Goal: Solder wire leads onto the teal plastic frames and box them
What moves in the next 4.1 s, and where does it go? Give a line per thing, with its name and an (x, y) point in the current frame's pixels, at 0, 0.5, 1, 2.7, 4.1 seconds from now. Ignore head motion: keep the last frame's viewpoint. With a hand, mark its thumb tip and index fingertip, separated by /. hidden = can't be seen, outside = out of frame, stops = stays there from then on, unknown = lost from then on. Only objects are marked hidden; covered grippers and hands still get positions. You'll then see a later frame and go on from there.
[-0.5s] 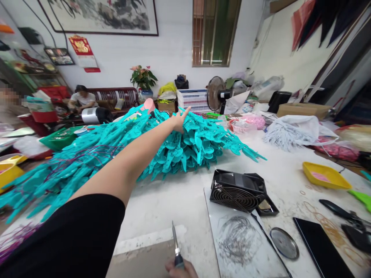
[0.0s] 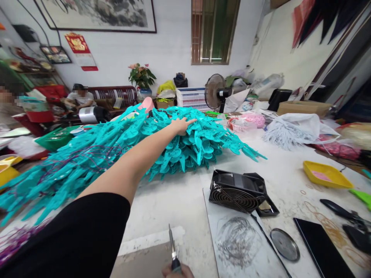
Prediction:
soldering iron: hidden hidden (220, 231) (186, 149) outside
bunch of teal plastic frames: hidden hidden hidden (168, 126) outside
left hand: (184, 133)/(195, 118) (178, 127)/(190, 122) (163, 172)/(174, 165) unknown

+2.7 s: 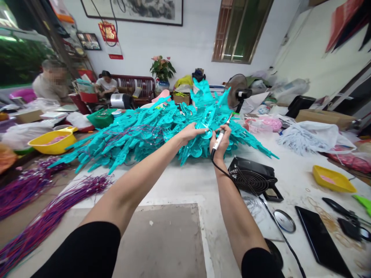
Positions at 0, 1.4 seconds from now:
soldering iron: (219, 139) (211, 258)
bunch of teal plastic frames: (208, 120) (176, 238)
right hand: (215, 132)/(221, 126) (202, 246)/(201, 233)

